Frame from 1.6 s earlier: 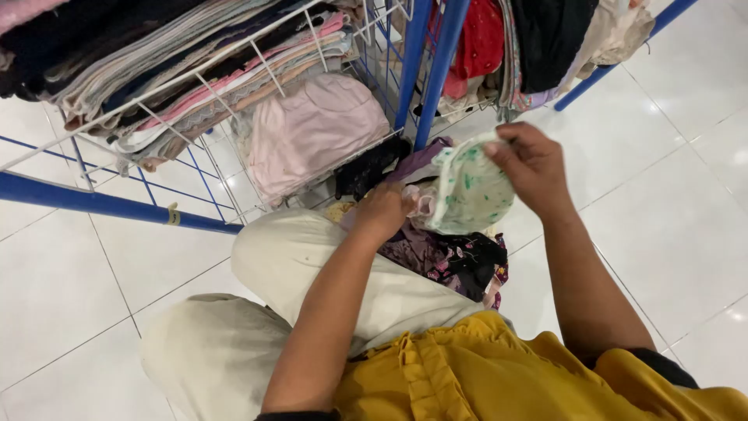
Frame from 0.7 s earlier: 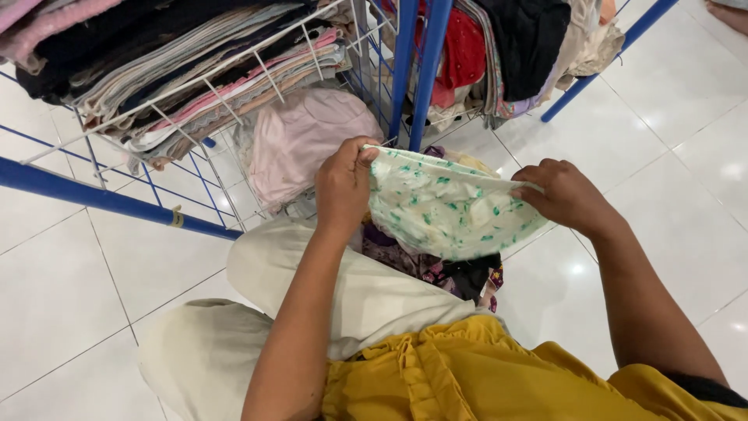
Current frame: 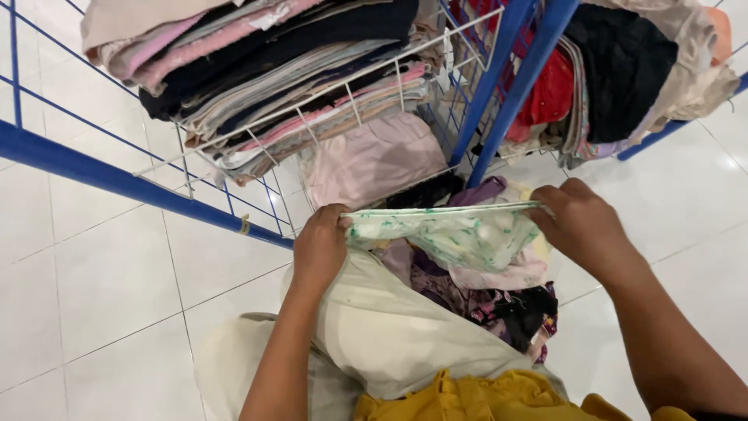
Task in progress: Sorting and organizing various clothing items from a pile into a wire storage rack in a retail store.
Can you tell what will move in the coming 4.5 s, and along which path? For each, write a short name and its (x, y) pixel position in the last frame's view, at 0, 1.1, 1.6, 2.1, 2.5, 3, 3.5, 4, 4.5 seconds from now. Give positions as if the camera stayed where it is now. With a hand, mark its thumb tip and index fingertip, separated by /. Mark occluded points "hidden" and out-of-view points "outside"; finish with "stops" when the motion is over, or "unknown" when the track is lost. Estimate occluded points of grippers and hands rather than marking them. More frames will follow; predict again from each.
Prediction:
white underwear with green floral print: (458, 232) (351, 169) (355, 153) stops
pale pink floral underwear: (503, 274) (503, 274) (503, 274) (455, 241) (480, 241) (460, 233) (432, 248) (464, 249) (488, 228)
left hand: (347, 221)/(348, 212) (314, 222)/(317, 214) (319, 229)/(320, 231) (416, 191)/(410, 181) (393, 221)/(391, 214) (438, 224)/(421, 227) (447, 235)/(452, 226) (439, 237)/(447, 226) (432, 218)/(430, 193)
right hand: (532, 215)/(538, 197) (418, 184)/(419, 169) (421, 192)/(423, 185) (491, 248)/(489, 238) (432, 254)/(441, 229) (456, 257)/(453, 243) (467, 266)/(452, 245) (485, 243)/(491, 232) (533, 222)/(555, 217)

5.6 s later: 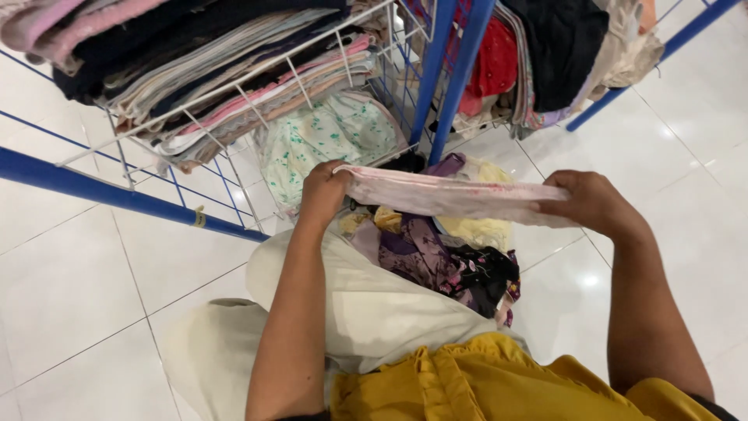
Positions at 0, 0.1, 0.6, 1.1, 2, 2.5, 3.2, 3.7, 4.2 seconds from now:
pale pink floral underwear: (453, 195) (446, 204) (373, 173) (333, 155) (339, 129) stops
pale yellow underwear: (479, 230) (479, 230) (479, 230) (479, 230) (479, 230) (492, 185) (481, 186) (480, 191) (466, 168)
left hand: (341, 172)/(343, 166) (322, 184)/(328, 177) (253, 166)/(253, 157) (283, 209)/(291, 193) (375, 163)/(379, 143) (378, 209)/(373, 205) (424, 220)/(422, 183) (416, 191)/(419, 179) (382, 146)/(427, 151)
right hand: (541, 205)/(548, 192) (535, 205)/(537, 195) (408, 57)/(430, 26) (412, 143)/(412, 144) (461, 241)/(478, 221) (450, 216)/(451, 210) (441, 201)/(441, 201) (494, 155)/(488, 158) (506, 115)/(497, 113)

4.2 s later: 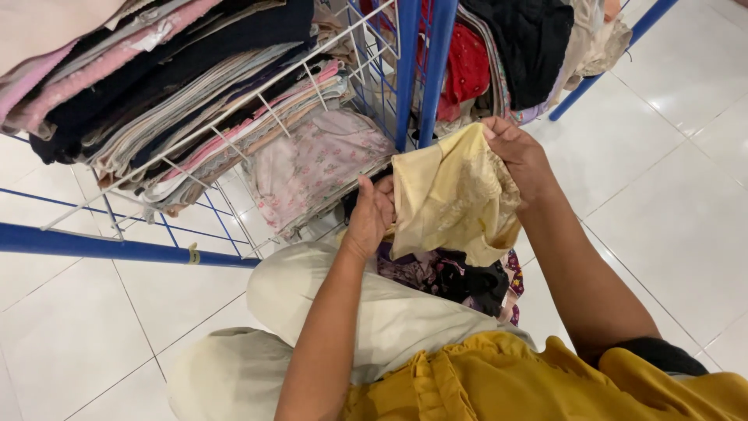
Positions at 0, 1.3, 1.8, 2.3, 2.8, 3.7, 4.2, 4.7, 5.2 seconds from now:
pale yellow underwear: (453, 196) (424, 218) (344, 193) (322, 174) (325, 168) (307, 151) stops
light blue underwear: (460, 200) (460, 200) (460, 200) (460, 200) (460, 200) (460, 200) (459, 203) (451, 195) (448, 214)
left hand: (368, 173)/(414, 171) (391, 206)/(374, 179) (262, 194)/(265, 188) (263, 209)/(271, 221) (284, 225)/(288, 219) (374, 225)/(371, 222) (376, 229)/(371, 222) (370, 228)/(369, 221) (399, 223)/(374, 184)
right hand: (486, 130)/(477, 129) (446, 213)/(434, 200) (426, 157)/(417, 149) (386, 146)/(381, 144) (397, 173)/(384, 158) (447, 239)/(452, 233) (438, 239)/(445, 228) (456, 211)/(460, 209) (446, 171)/(446, 172)

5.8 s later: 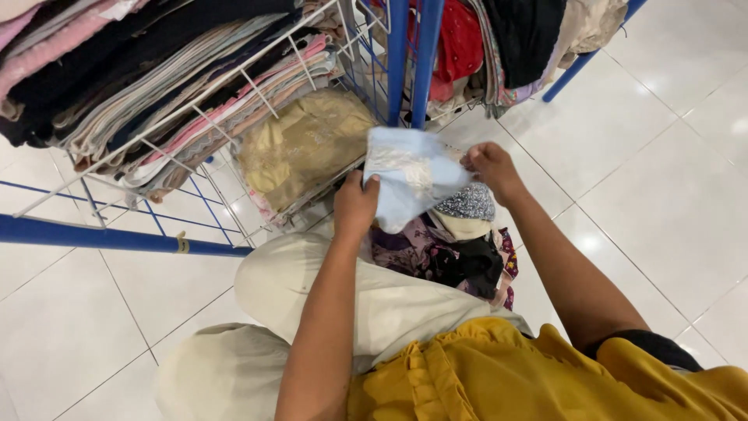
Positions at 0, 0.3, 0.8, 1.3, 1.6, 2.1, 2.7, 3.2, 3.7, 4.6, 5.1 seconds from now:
light blue underwear: (407, 175) (358, 196) (390, 199) (384, 179) (381, 236) (385, 221) (387, 219) (399, 213) (394, 205) stops
navy and white speckled underwear: (470, 201) (461, 186) (461, 182) (425, 189) (399, 193) (380, 175) (381, 173) (395, 172) (385, 163) stops
cream bra: (465, 227) (465, 227) (465, 227) (465, 227) (465, 227) (455, 183) (482, 163) (528, 138) (526, 171) stops
mauve underwear: hidden hidden hidden hidden hidden (437, 200) (437, 200) (437, 200) (439, 200) (467, 196) (535, 220)
left hand: (376, 176)/(369, 182) (362, 171)/(355, 178) (372, 176)/(364, 174) (404, 222)/(401, 179) (380, 192)/(367, 180) (373, 182)/(351, 170) (374, 181)/(356, 173) (378, 173)/(364, 172) (371, 170)/(359, 169) (366, 173)/(354, 172) (372, 172)/(358, 173)
right hand: (473, 150)/(470, 154) (455, 221)/(463, 204) (456, 207)/(454, 200) (410, 210)/(408, 200) (424, 210)/(427, 200) (466, 213)/(468, 202) (510, 180)/(510, 172) (549, 149)/(550, 142) (460, 229)/(465, 213) (493, 185)/(489, 192) (438, 226)/(449, 205)

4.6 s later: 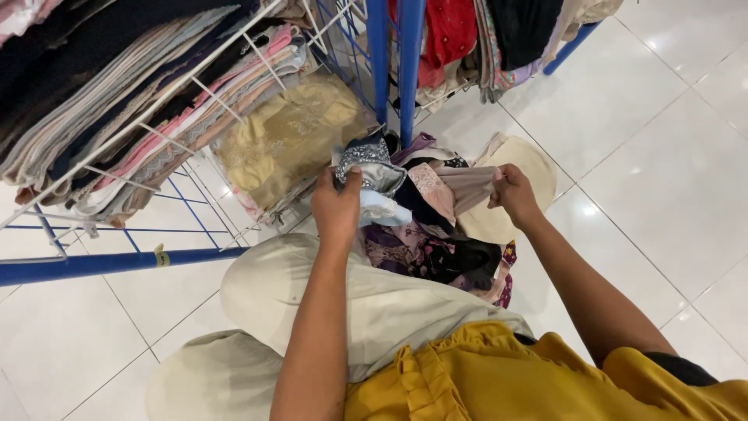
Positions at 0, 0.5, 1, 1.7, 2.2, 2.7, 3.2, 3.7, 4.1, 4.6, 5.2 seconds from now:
light blue underwear: (382, 209) (389, 204) (385, 203) (384, 212) (389, 212) (396, 210) (399, 205) (425, 234) (430, 257) stops
navy and white speckled underwear: (370, 164) (389, 145) (375, 146) (371, 169) (394, 167) (416, 152) (419, 145) (459, 227) (467, 256) stops
mauve underwear: (467, 185) (533, 212) stops
peach lace underwear: (431, 191) (440, 177) (435, 179) (526, 137) (507, 138) (444, 222) (461, 213) (506, 184) (402, 184) (407, 223) (410, 210)
dark navy underwear: (418, 207) (418, 207) (418, 207) (507, 183) (482, 177) (513, 182) (489, 250) (489, 250) (489, 250) (477, 202) (565, 177)
plain pale pink garment: hidden hidden hidden (466, 199) (437, 192) (455, 165) stops
left hand: (355, 168)/(343, 167) (362, 167)/(348, 168) (361, 166)/(349, 170) (363, 169)/(349, 169) (366, 168)/(352, 167) (372, 173)/(357, 171) (377, 171)/(362, 171) (436, 220)/(422, 209) (377, 185)/(371, 172) (404, 218)/(397, 195) (414, 234)/(421, 213)
right hand: (495, 171)/(492, 178) (438, 215)/(449, 193) (456, 203)/(453, 197) (532, 155)/(515, 134) (480, 178)/(485, 164) (464, 210)/(469, 201) (498, 194)/(499, 195) (539, 120)/(527, 109) (446, 147)/(435, 140) (505, 200)/(503, 190) (633, 109)/(618, 109)

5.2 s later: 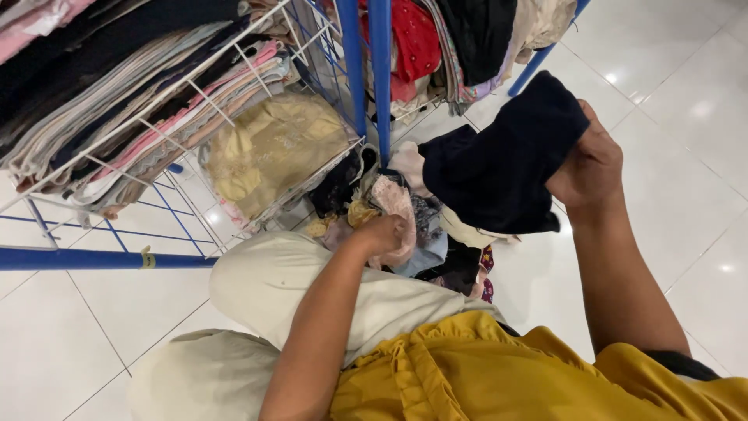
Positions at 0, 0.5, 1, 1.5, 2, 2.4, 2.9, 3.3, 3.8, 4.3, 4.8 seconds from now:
peach lace underwear: (395, 220) (386, 237) (376, 254) stops
dark navy underwear: (508, 161) (457, 155) (438, 187) (392, 206) (436, 134) (421, 170) (414, 181) (422, 192) (105, 177) (162, 128) (279, 175)
left hand: (401, 243)/(406, 224) (384, 185)/(393, 195) (346, 171)/(346, 158) (420, 212)/(420, 200) (353, 197)/(348, 182) (315, 181)/(326, 179) (319, 180)/(303, 165) (327, 201)/(319, 172) (159, 234)/(177, 228) (124, 200)/(136, 178) (248, 241)/(244, 235)
right hand: (577, 118)/(565, 119) (603, 62)/(567, 60) (587, 104)/(567, 84) (411, 195)/(411, 194) (572, 59)/(569, 55) (550, 96)/(548, 103) (535, 123)/(541, 124) (576, 125)/(571, 108) (436, 113)/(405, 111) (316, 78)/(305, 75) (368, 160)/(367, 157)

